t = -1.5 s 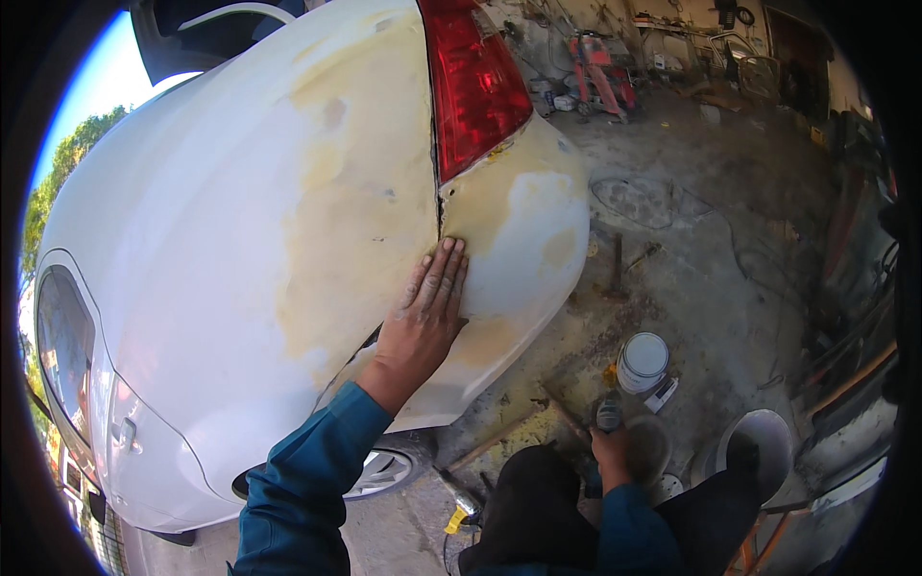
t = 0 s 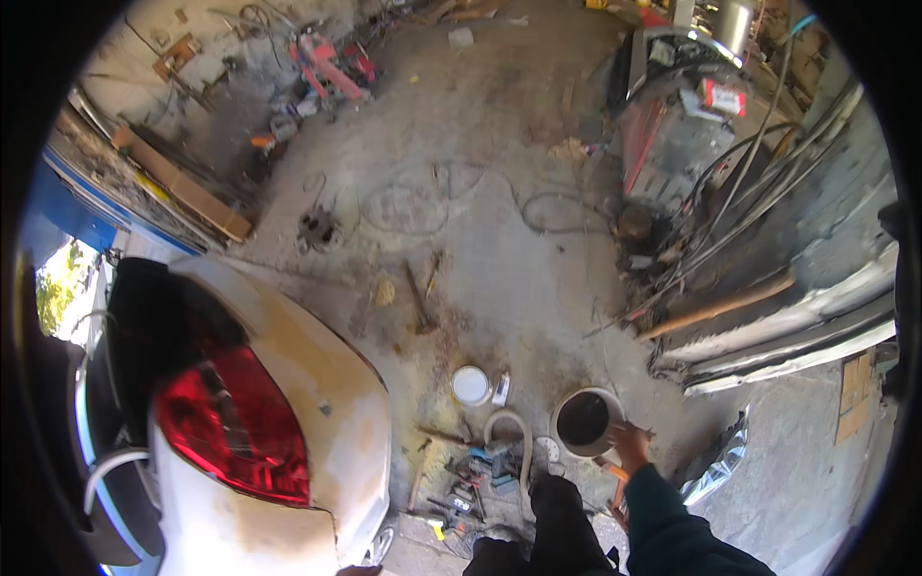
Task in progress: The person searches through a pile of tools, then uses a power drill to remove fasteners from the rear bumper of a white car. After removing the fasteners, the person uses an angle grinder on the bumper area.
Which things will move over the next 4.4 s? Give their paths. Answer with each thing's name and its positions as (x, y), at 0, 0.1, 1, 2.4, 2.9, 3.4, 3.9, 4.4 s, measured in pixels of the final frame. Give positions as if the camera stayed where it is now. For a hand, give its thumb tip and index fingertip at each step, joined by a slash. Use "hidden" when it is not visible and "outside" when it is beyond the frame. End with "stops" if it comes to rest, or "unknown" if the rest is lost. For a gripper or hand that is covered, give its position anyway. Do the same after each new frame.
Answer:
corded angle grinder: (442, 177) (442, 177) (442, 177) (446, 174) (379, 115) (314, 120) (159, 196) (308, 60)
left hand: (379, 571)/(373, 557) (389, 571)/(384, 553) (436, 437)/(427, 439) (545, 300)/(547, 312) (440, 155)/(427, 175) (311, 106)/(303, 132) (171, 160)/(135, 225) (412, 142)/(380, 196)
right hand: (610, 439)/(607, 437) (673, 450)/(672, 452) (651, 381)/(654, 385) (468, 189)/(471, 192) (436, 150)/(430, 142) (459, 158)/(455, 160) (454, 99)/(465, 109) (440, 183)/(431, 196)

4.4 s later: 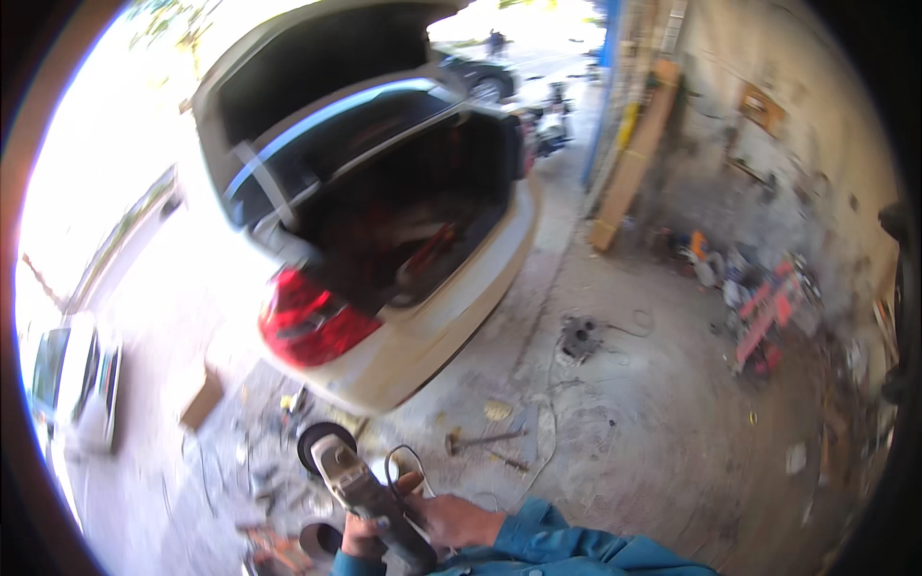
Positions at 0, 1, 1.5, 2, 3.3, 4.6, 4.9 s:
corded angle grinder: (364, 494) (232, 504) (194, 501) (240, 508) (101, 337) (176, 363) (176, 388)
left hand: (382, 524)/(400, 479) (149, 572)/(163, 561) (264, 546)/(261, 521) (298, 545)/(293, 536) (130, 403)/(136, 394) (174, 416)/(181, 420) (174, 418)/(182, 423)
right hand: (413, 521)/(411, 510) (568, 474)/(582, 472) (329, 523)/(334, 532) (302, 517)/(304, 511) (275, 373)/(278, 377) (242, 434)/(249, 439) (249, 432)/(254, 435)

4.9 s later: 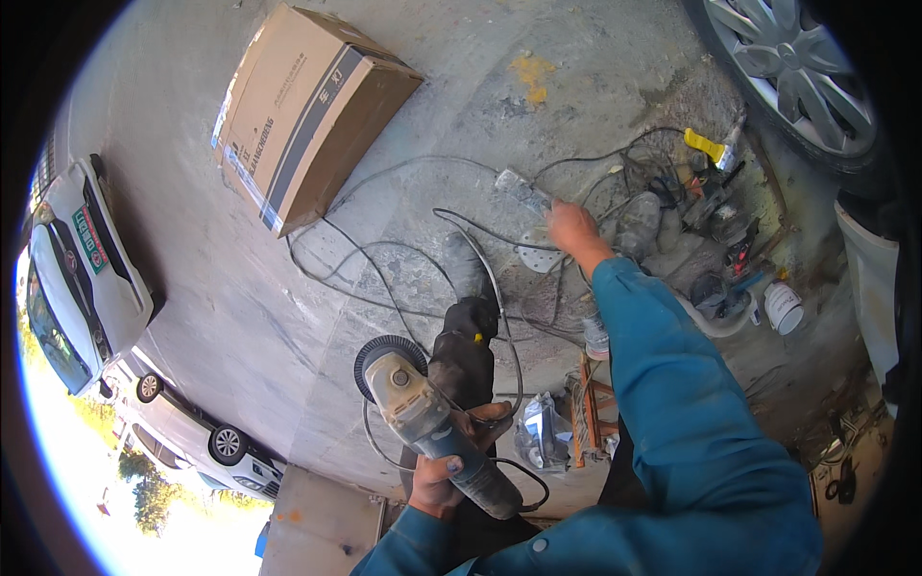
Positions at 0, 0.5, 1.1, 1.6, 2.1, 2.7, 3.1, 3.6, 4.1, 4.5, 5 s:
corded angle grinder: (429, 422) (414, 417) (410, 407) (411, 405) (410, 405) (405, 409) (455, 397) (714, 480) (778, 442) (777, 415) (790, 367)
left hand: (458, 463)/(470, 429) (437, 454)/(455, 423) (440, 449)/(457, 417) (438, 450)/(456, 415) (436, 450)/(458, 414) (439, 449)/(452, 413) (489, 439)/(493, 384) (648, 544)/(673, 462) (755, 510)/(754, 476) (761, 490)/(759, 463) (739, 451)/(735, 389)
right hand: (547, 214)/(555, 213) (550, 222)/(552, 218) (560, 222)/(562, 214) (557, 219)/(560, 214) (554, 213)/(556, 211) (545, 219)/(549, 218) (489, 328)/(495, 307) (729, 507)/(720, 474) (791, 426)/(771, 400) (792, 393)/(749, 368) (811, 371)/(800, 349)

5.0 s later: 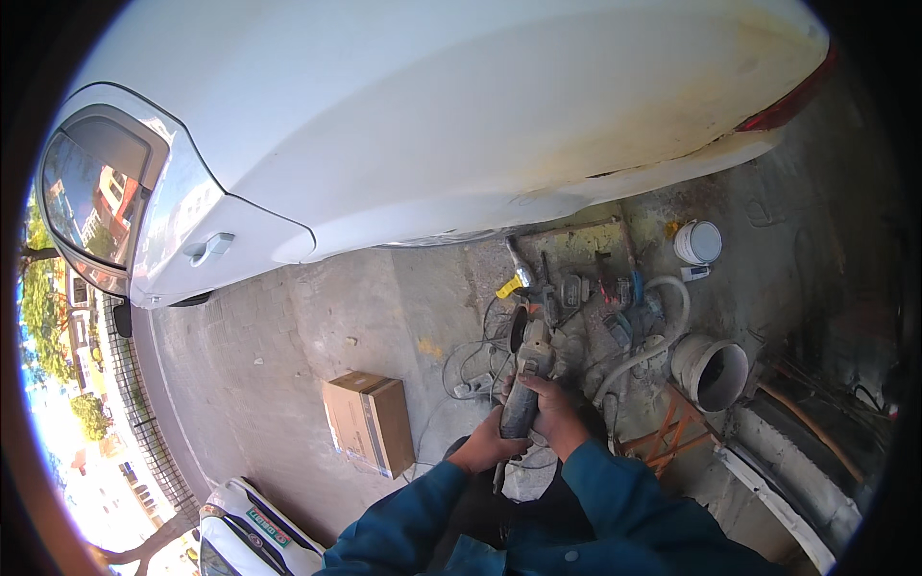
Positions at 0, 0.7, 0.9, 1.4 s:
corded angle grinder: (527, 380) (471, 259) (477, 247) (477, 242)
left hand: (528, 441)/(517, 415) (520, 299)/(502, 278) (523, 288)/(510, 269) (525, 286)/(514, 269)
right hand: (523, 374)/(515, 372) (470, 297)/(488, 267) (473, 286)/(494, 259) (477, 280)/(498, 252)

